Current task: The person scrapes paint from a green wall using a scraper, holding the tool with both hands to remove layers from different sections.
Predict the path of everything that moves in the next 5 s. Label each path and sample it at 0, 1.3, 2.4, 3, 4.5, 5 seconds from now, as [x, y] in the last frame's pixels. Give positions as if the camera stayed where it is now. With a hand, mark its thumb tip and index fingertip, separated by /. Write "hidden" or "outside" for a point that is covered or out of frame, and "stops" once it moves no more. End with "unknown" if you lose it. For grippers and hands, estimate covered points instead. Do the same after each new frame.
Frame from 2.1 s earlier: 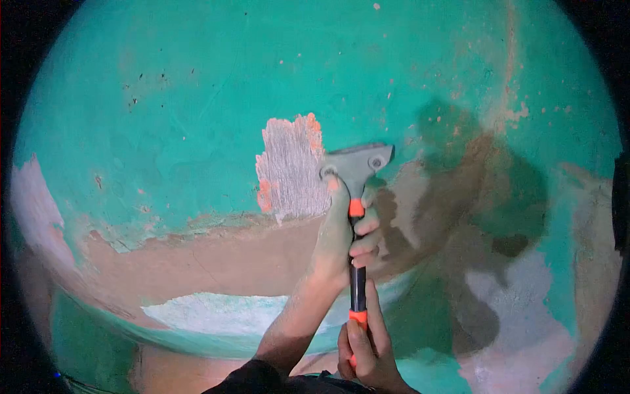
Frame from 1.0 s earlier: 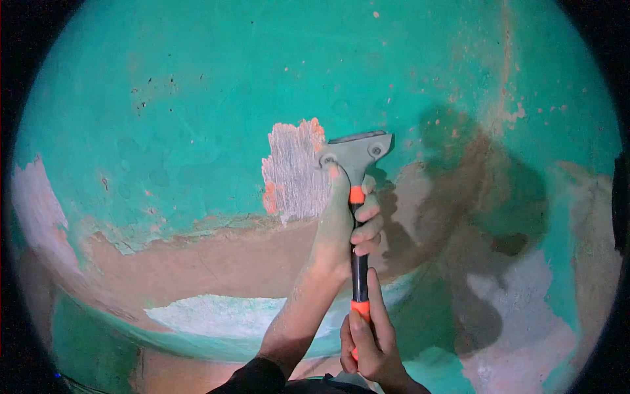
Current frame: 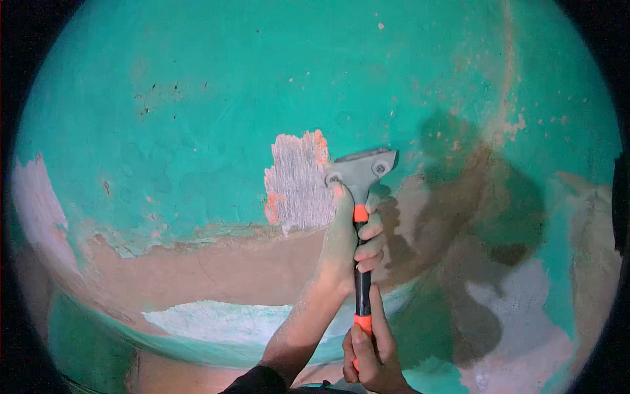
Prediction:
grey paint scraper with black and orange handle: [360, 229] [358, 220] [360, 211] [362, 228] [356, 209] [358, 203]
right hand: [360, 331]/[372, 289] [355, 327]/[369, 287] [360, 319]/[374, 276] [363, 329]/[372, 286] [358, 322]/[371, 277] [361, 314]/[370, 275]

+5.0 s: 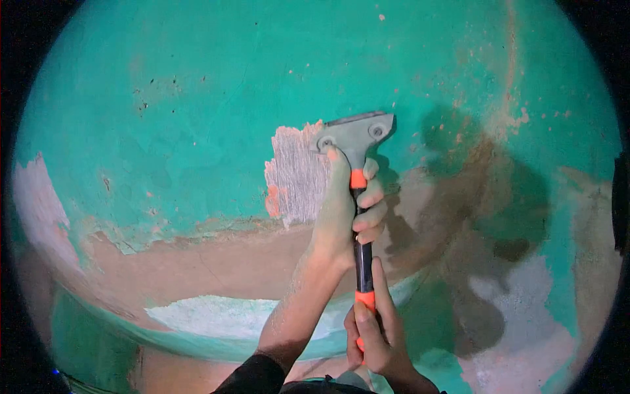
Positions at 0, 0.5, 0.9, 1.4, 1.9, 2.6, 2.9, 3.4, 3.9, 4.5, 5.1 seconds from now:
grey paint scraper with black and orange handle: [359, 196] [361, 243] [362, 235] [361, 233] [364, 240] [364, 239] [363, 240] [364, 229] [365, 217] [365, 226] [365, 225]
left hand: [327, 155]/[366, 180] [335, 202]/[368, 228] [338, 195]/[371, 223] [336, 195]/[369, 221] [339, 199]/[373, 227] [339, 197]/[372, 225] [337, 199]/[371, 227] [335, 188]/[373, 214] [334, 174]/[372, 202] [338, 183]/[375, 212] [338, 181]/[375, 210]
right hand: [363, 309]/[372, 269] [357, 328]/[378, 291] [357, 324]/[366, 294] [357, 321]/[367, 288] [359, 324]/[368, 295] [358, 324]/[369, 295] [357, 326]/[372, 291] [367, 322]/[374, 283] [363, 314]/[376, 276] [365, 324]/[374, 285] [361, 319]/[377, 280]

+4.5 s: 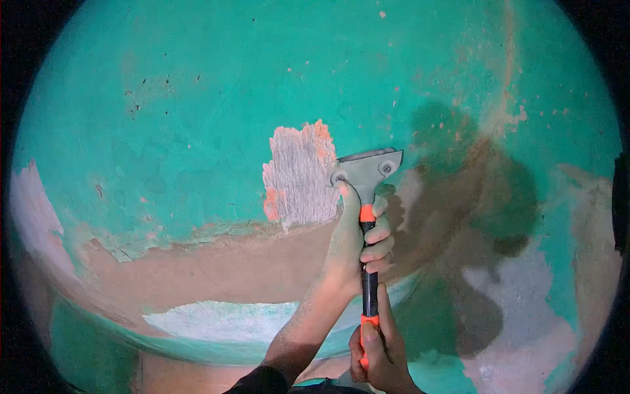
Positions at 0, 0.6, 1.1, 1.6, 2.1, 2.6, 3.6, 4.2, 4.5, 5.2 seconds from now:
grey paint scraper with black and orange handle: [367, 229] [368, 227] [367, 219] [368, 204] [368, 197] [368, 199] [367, 194] [365, 191] [364, 195] [360, 191]
left hand: [339, 185]/[377, 214] [339, 183]/[377, 212] [336, 169]/[376, 199] [333, 158]/[374, 187] [333, 154]/[375, 182] [334, 152]/[378, 182] [330, 146]/[373, 176] [328, 149]/[369, 176] [330, 151]/[370, 174] [318, 148]/[362, 174]
right hand: [370, 327]/[377, 287] [366, 322]/[380, 282] [368, 318]/[380, 281] [372, 313]/[383, 272] [373, 308]/[388, 266] [372, 306]/[384, 265] [370, 307]/[383, 262] [373, 310]/[386, 261] [373, 314]/[383, 265] [374, 315]/[382, 264]

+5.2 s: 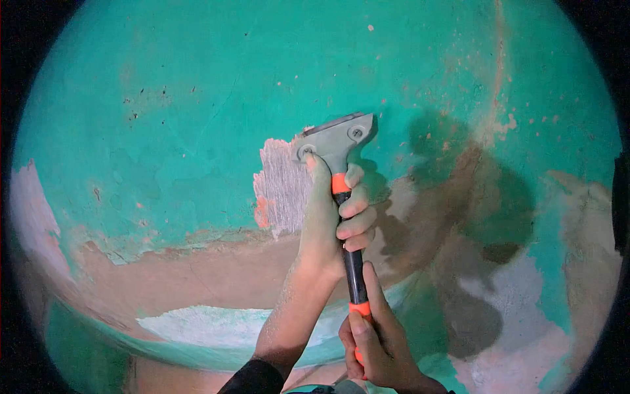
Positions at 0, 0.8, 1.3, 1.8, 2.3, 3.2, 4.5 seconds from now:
grey paint scraper with black and orange handle: [344, 201] [338, 197] [341, 265] [344, 273] [344, 277] [343, 277] [347, 274]
left hand: [305, 160]/[346, 185] [301, 158]/[342, 185] [318, 228]/[347, 255] [325, 240]/[351, 268] [324, 243]/[350, 270] [324, 243]/[351, 270] [329, 237]/[356, 266]
right hand: [357, 319]/[366, 270] [353, 310]/[359, 265] [339, 340]/[349, 311] [336, 343]/[346, 319] [332, 346]/[349, 323] [329, 346]/[340, 325] [329, 345]/[346, 321]

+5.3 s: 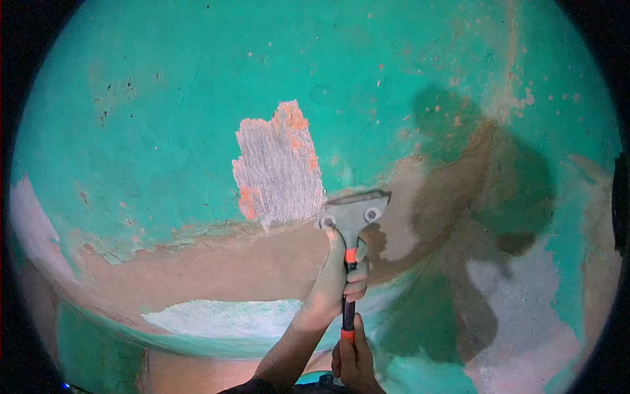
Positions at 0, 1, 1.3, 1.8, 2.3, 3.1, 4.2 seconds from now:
grey paint scraper with black and orange handle: [350, 266] [356, 259] [356, 260] [356, 260] [353, 255] [355, 247] [355, 250]
left hand: [326, 225]/[359, 256] [328, 221]/[365, 248] [328, 223]/[366, 249] [328, 222]/[363, 253] [326, 211]/[361, 246] [321, 205]/[362, 239] [324, 203]/[364, 239]
right hand: [342, 343]/[359, 314] [357, 336]/[365, 307] [354, 337]/[366, 308] [351, 338]/[363, 309] [348, 337]/[362, 306] [353, 340]/[374, 313] [354, 347]/[365, 312]

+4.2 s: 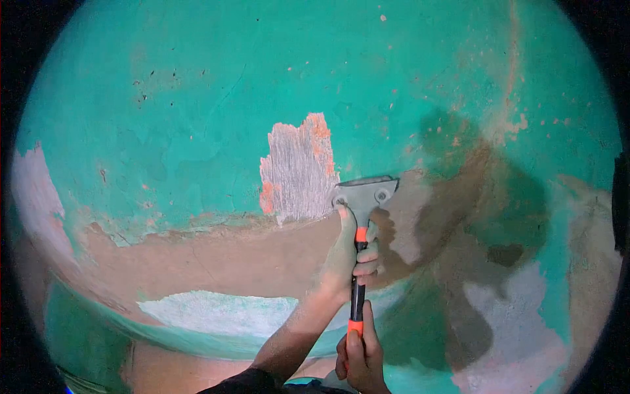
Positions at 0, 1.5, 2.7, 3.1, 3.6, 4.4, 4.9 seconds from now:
grey paint scraper with black and orange handle: [360, 246] [361, 238] [361, 232] [361, 228] [361, 229] [363, 218] [363, 221]
left hand: [337, 203]/[369, 236] [337, 199]/[370, 232] [336, 192]/[369, 228] [339, 183]/[370, 218] stops
right hand: [353, 336]/[364, 306] [358, 335]/[371, 298] [352, 326]/[368, 292] [353, 325]/[369, 290] [355, 325]/[371, 289] [360, 320]/[375, 284] [358, 326]/[373, 286]

